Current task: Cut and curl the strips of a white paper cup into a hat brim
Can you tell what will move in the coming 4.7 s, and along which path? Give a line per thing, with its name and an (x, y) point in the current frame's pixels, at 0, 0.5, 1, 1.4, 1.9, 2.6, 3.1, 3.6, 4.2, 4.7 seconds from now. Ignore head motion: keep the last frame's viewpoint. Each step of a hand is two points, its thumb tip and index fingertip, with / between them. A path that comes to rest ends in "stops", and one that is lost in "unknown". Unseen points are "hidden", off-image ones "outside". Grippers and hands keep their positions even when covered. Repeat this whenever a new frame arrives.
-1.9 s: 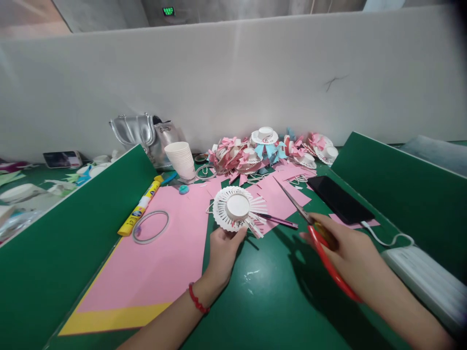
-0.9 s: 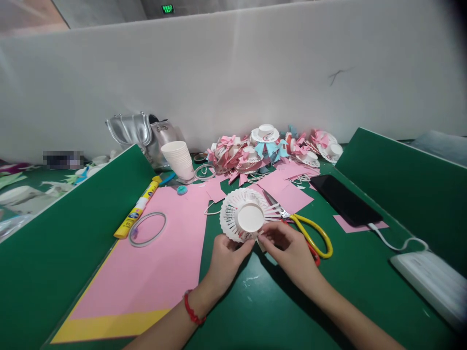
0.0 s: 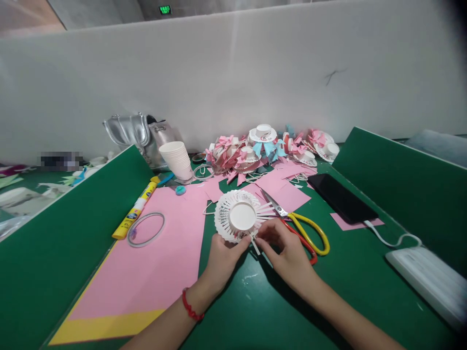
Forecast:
right hand: (260, 240)/(260, 236) (259, 245)/(257, 247) (260, 245)/(256, 248) (261, 244)/(252, 245) (264, 238)/(258, 242) (261, 234)/(264, 238) (263, 230)/(271, 225) (263, 236)/(270, 215) (265, 237)/(262, 238) (256, 242)/(257, 245)

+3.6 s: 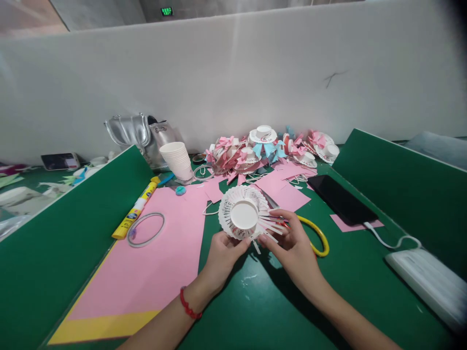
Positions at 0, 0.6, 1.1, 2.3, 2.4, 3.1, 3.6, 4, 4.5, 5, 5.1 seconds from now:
left hand: (255, 237)/(254, 228) (252, 237)/(250, 229) (254, 238)/(254, 227) (248, 232)/(246, 230) (247, 232)/(245, 234) (247, 233)/(244, 235) (248, 233)/(246, 233) (251, 235)/(248, 223) (251, 234)/(250, 226) (247, 234)/(248, 236) (249, 234)/(249, 234)
right hand: (263, 237)/(270, 216) (265, 238)/(261, 239) (256, 243)/(256, 246) (258, 254)/(254, 251) (260, 250)/(254, 251) (261, 246)/(253, 248) (261, 248)/(254, 251) (262, 247)/(255, 248) (258, 248)/(254, 246) stops

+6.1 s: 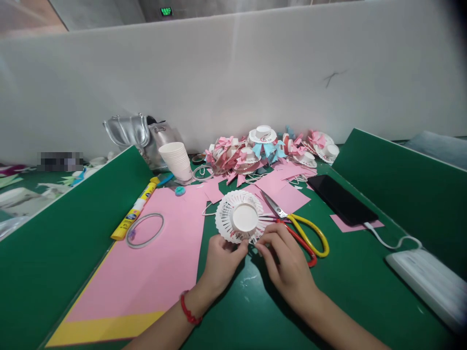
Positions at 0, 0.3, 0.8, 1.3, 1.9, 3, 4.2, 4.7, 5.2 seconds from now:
scissors with red and yellow handles: (294, 225) (294, 225) (294, 225) (294, 225) (294, 225) (294, 225) hidden hidden (303, 282)
right hand: (263, 243)/(257, 248) (264, 241)/(261, 245) (261, 239)/(263, 244) (263, 235)/(266, 229) (258, 242)/(266, 223) (257, 242)/(264, 224) unknown

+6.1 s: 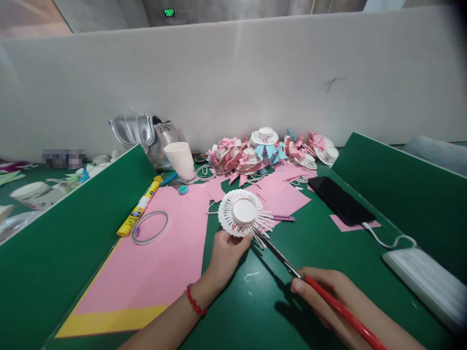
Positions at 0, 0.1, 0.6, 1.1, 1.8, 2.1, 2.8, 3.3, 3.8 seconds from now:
right hand: (300, 286)/(297, 275) (298, 284)/(295, 282) (292, 287)/(295, 305) (292, 294)/(315, 315) (291, 293)/(314, 312) (288, 294)/(310, 313) (291, 293)/(297, 303) (289, 293)/(300, 306) (289, 296)/(306, 311)

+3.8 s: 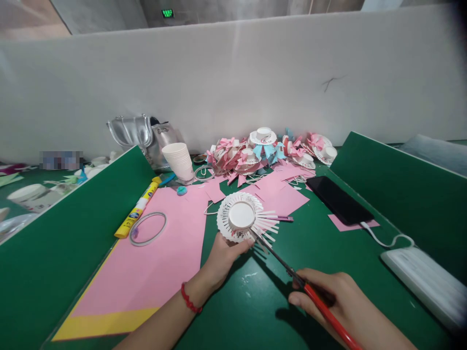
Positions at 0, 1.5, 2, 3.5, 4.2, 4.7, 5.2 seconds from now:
white paper cup hat with fringed brim: (241, 215) (240, 216) (240, 216) (253, 218) (247, 215) stops
scissors with red and yellow handles: (304, 285) (304, 219) stops
left hand: (256, 239)/(252, 229) (252, 241)/(249, 233) (252, 241)/(249, 236) (260, 241)/(261, 235) (255, 238)/(254, 233) (255, 238)/(255, 232) (256, 238)/(254, 237)
right hand: (287, 297)/(303, 312) (271, 218)/(270, 210) (278, 220)/(269, 220) (260, 238)/(271, 223) (256, 245)/(254, 245) (255, 247)/(254, 248) (255, 250)/(255, 250)

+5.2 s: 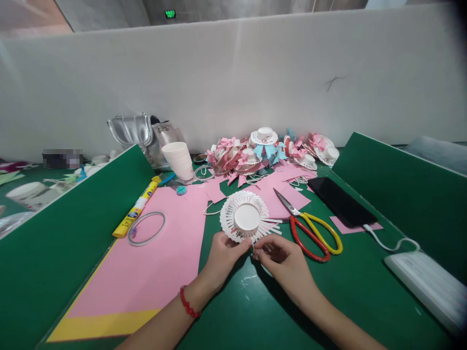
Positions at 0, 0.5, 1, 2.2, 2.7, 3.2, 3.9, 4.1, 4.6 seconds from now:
white paper cup hat with fringed brim: (246, 217) (240, 214) (249, 219) (256, 217) (249, 216) (246, 213) (244, 215) stops
left hand: (256, 240)/(254, 238) (250, 234)/(249, 225) (252, 242)/(256, 239) (259, 245)/(260, 236) (253, 239)/(253, 231) (254, 238)/(252, 238) (252, 236)/(247, 243) (251, 235)/(251, 233) (251, 236)/(251, 231)
right hand: (255, 252)/(255, 252) (263, 252)/(253, 249) (268, 240)/(264, 241) (265, 238)/(269, 243) (266, 240)/(266, 236) (258, 246)/(254, 248) (256, 251)/(254, 252) (256, 254)/(251, 247) (266, 248)/(259, 248)

